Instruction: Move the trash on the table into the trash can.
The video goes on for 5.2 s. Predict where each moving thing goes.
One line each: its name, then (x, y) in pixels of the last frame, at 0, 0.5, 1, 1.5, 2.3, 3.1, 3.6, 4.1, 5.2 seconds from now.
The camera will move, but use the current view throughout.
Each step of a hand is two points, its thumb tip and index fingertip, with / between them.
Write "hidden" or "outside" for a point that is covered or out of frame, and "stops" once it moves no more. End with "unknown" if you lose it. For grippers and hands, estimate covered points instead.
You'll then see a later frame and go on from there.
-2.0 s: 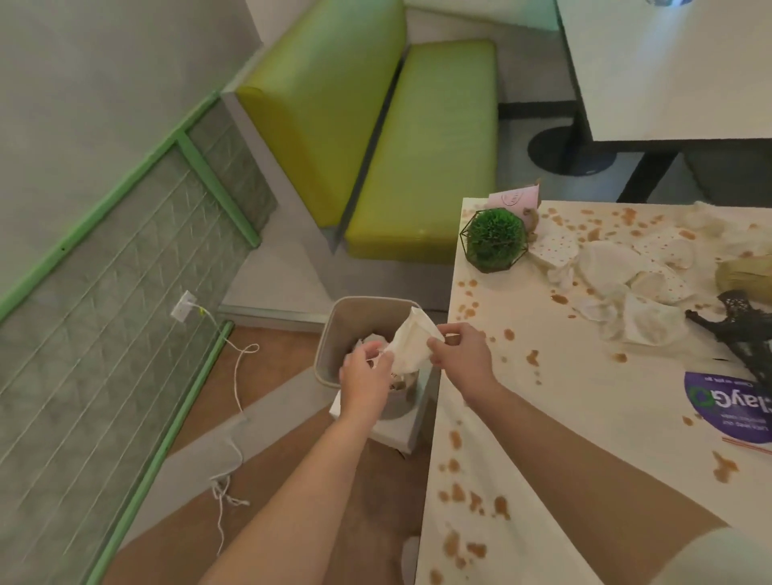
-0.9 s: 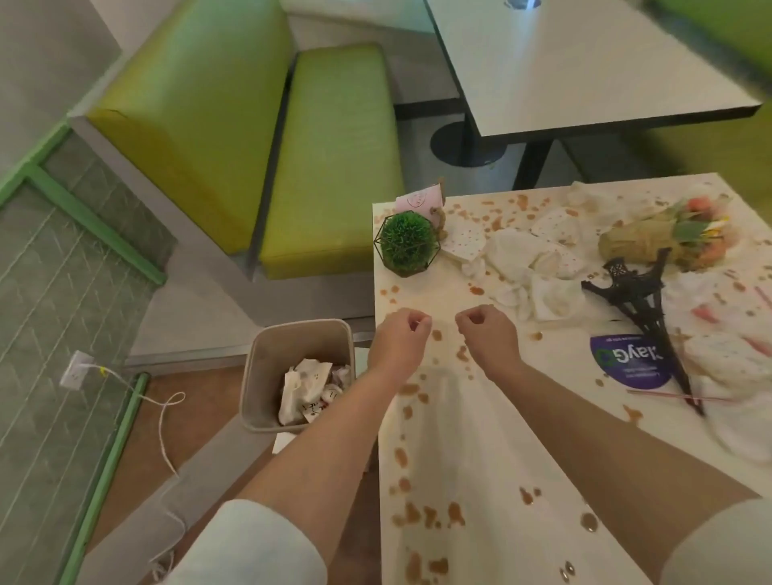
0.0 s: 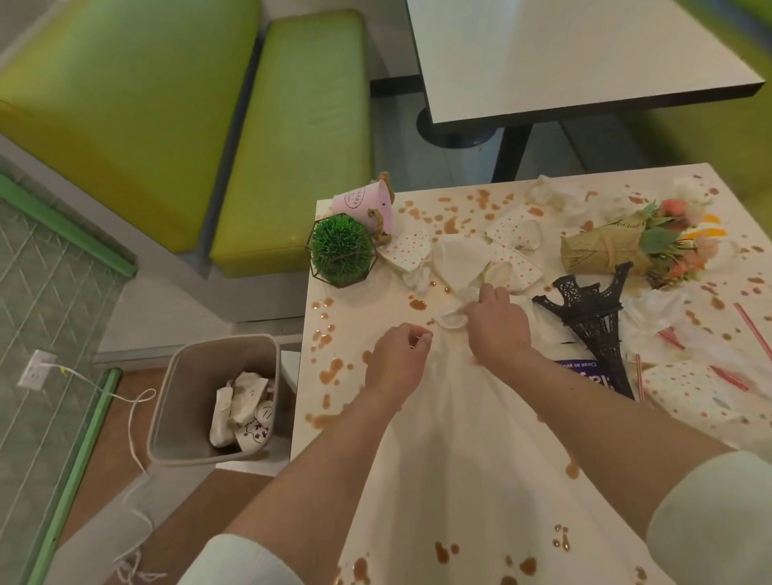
small crumpled white tissue: (452, 317) (450, 305) (450, 323) (399, 334) (201, 395) hidden hidden hidden hidden
stained white napkin: (534, 320) (534, 320) (534, 320) (534, 320) (534, 320) (534, 320) (534, 320) (534, 320) (379, 326)
left hand: (424, 330)/(427, 334) (453, 308)/(441, 294) (445, 314)/(445, 327) (423, 320)/(414, 335) (214, 394)/(188, 394) (245, 380)/(252, 383) (397, 343)/(398, 350) (486, 335)/(468, 324) (351, 350)/(342, 330)
right hand: (486, 326)/(475, 313) (458, 318)/(454, 315) (506, 337)/(492, 313) (499, 322)/(490, 317) (244, 386)/(234, 374) (289, 373)/(282, 367) (446, 336)/(450, 347) (524, 337)/(543, 318) (374, 343)/(409, 327)

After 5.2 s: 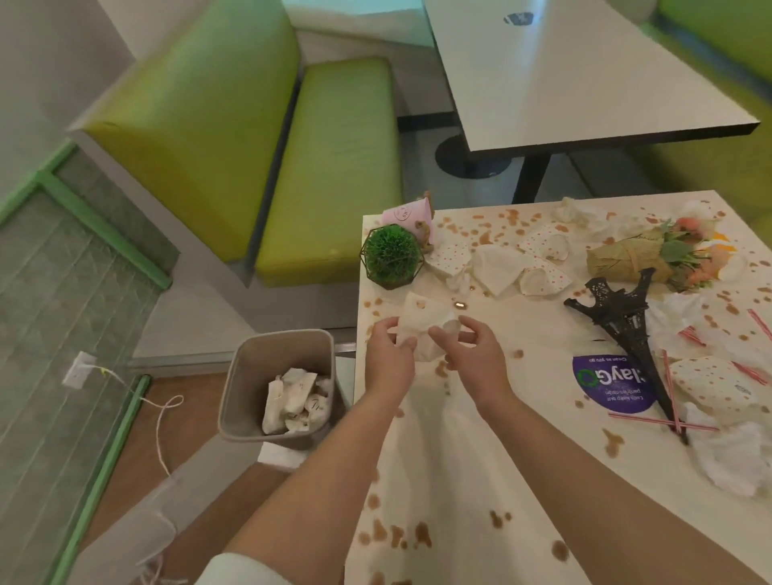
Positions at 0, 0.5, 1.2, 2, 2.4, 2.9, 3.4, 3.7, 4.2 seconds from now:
stained white napkin: (426, 321) (317, 344) (292, 402) (292, 402) (292, 402) (292, 402) (292, 402) (292, 402) hidden
polka-dot napkin: (448, 256) (448, 256) (448, 256) (448, 256) (448, 256) (445, 251) (446, 266) (442, 290) (317, 336)
small white tissue scrap: (457, 282) (457, 282) (457, 282) (457, 282) (457, 282) (486, 256) (494, 260) (488, 262) (343, 332)
left hand: (408, 337)/(399, 319) (268, 373)/(267, 360) (320, 334)/(325, 336) (429, 285)/(432, 289) (434, 283)/(436, 291) (450, 258)/(446, 280) (444, 274)/(447, 279) (433, 296)/(433, 303) (292, 342)/(286, 339)
right hand: (433, 327)/(459, 318) (293, 356)/(325, 337) (361, 325)/(365, 332) (459, 273)/(467, 271) (460, 275)/(466, 282) (491, 268)/(501, 274) (504, 272)/(511, 267) (497, 271)/(492, 261) (356, 337)/(360, 338)

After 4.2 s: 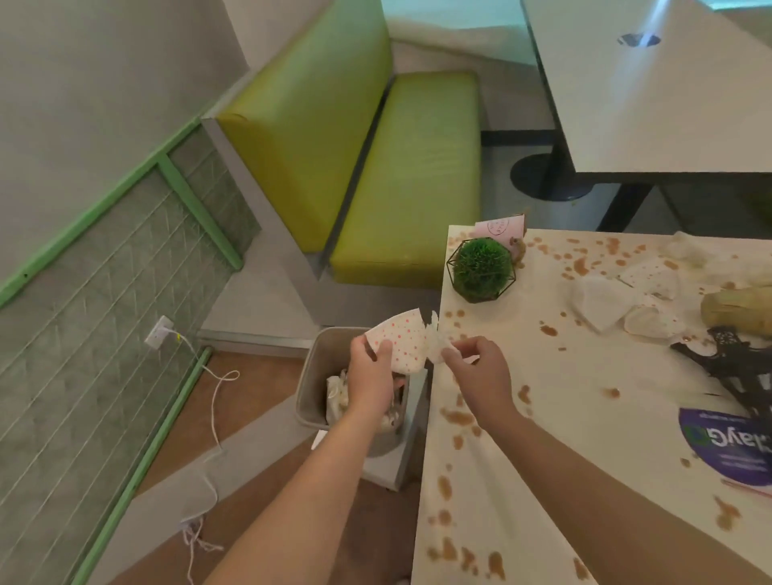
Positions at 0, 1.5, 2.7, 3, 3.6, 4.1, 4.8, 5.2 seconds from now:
polka-dot napkin: (399, 339) (342, 408) stops
plain white napkin: (601, 300) (601, 300) (601, 300) (587, 307) (576, 288) (497, 310) (325, 358) (349, 368)
polka-dot napkin: (655, 322) (655, 322) (655, 322) (644, 323) (634, 307) (556, 307) (357, 365) (354, 412)
left hand: (383, 341)/(377, 337) (366, 368)/(369, 370) (605, 298)/(585, 279) (603, 295)/(562, 276) (605, 279)/(564, 265) (488, 289)/(485, 300) (288, 356)/(289, 358) (314, 363)/(317, 365)
right hand: (449, 347)/(453, 349) (401, 363)/(398, 366) (652, 299)/(647, 298) (648, 310)/(667, 309) (636, 287)/(644, 298) (547, 321)/(552, 327) (374, 374)/(370, 370) (351, 373)/(355, 367)

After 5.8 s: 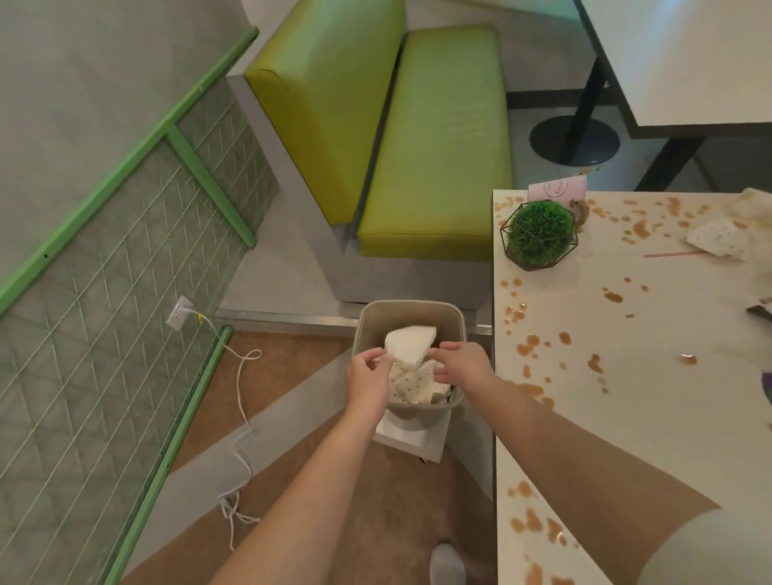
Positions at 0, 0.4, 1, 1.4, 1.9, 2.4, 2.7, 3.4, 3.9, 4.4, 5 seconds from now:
polka-dot napkin: (719, 239) (719, 239) (719, 239) (719, 239) (719, 239) (701, 232) (732, 203) (667, 218) (519, 307) (426, 327) (407, 349)
red striped straw: (673, 255) (673, 255) (673, 255) (673, 255) (673, 255) (691, 260) (689, 260) (637, 214) (454, 298) hidden hidden
left hand: (388, 353)/(382, 350) (483, 347)/(486, 353) (687, 277)/(679, 285) (713, 238)/(706, 244) (691, 250)/(673, 243) (683, 251)/(670, 252) (671, 253)/(661, 245) (657, 224)/(649, 229) (464, 323)/(462, 307) (385, 350)/(373, 344) (386, 338)/(387, 345)
right hand: (432, 351)/(440, 345) (516, 335)/(513, 340) (742, 272)/(737, 278) outside/(771, 238) (764, 231)/(749, 231) (735, 235)/(711, 220) (750, 214)/(743, 208) (707, 210)/(692, 204) (546, 302)/(541, 295) (443, 331)/(440, 325) (420, 338)/(423, 329)

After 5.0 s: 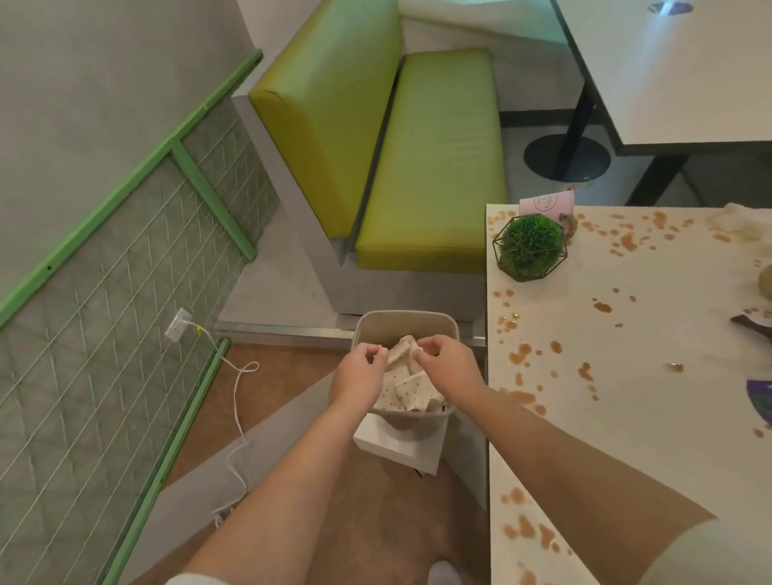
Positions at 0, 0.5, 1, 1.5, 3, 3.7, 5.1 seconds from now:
red striped straw: outside outside outside outside (664, 399) (429, 373) hidden
red striped straw: outside outside outside outside (702, 384) (460, 345) hidden
left hand: (383, 346)/(384, 353) (570, 358)/(565, 366) outside outside (667, 406)/(654, 398) (422, 357)/(414, 360) outside
right hand: (416, 346)/(419, 337) (617, 372)/(610, 378) outside outside (736, 407)/(736, 403) (467, 361)/(465, 360) outside

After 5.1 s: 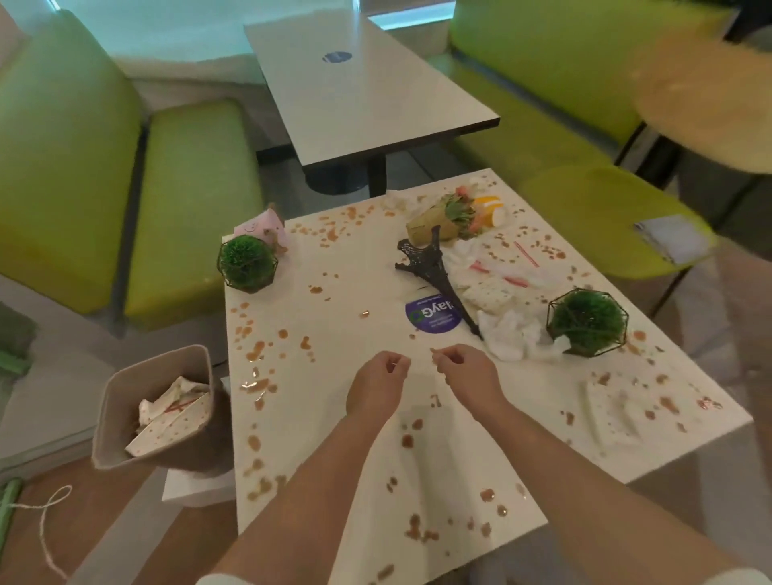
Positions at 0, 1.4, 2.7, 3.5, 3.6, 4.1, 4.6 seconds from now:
polka-dot napkin: (610, 414) (592, 388) (185, 402) (172, 426) stops
left hand: (404, 356)/(405, 362) (602, 402)/(583, 390) (173, 422)/(130, 414) (269, 344)/(271, 347) (302, 339)/(304, 342) (434, 329)/(434, 334) (481, 341)/(481, 343)
right hand: (437, 352)/(436, 361) (618, 415)/(630, 413) (184, 396)/(191, 400) (301, 344)/(299, 349) (331, 336)/(329, 342) (482, 327)/(481, 325) (514, 345)/(508, 329)

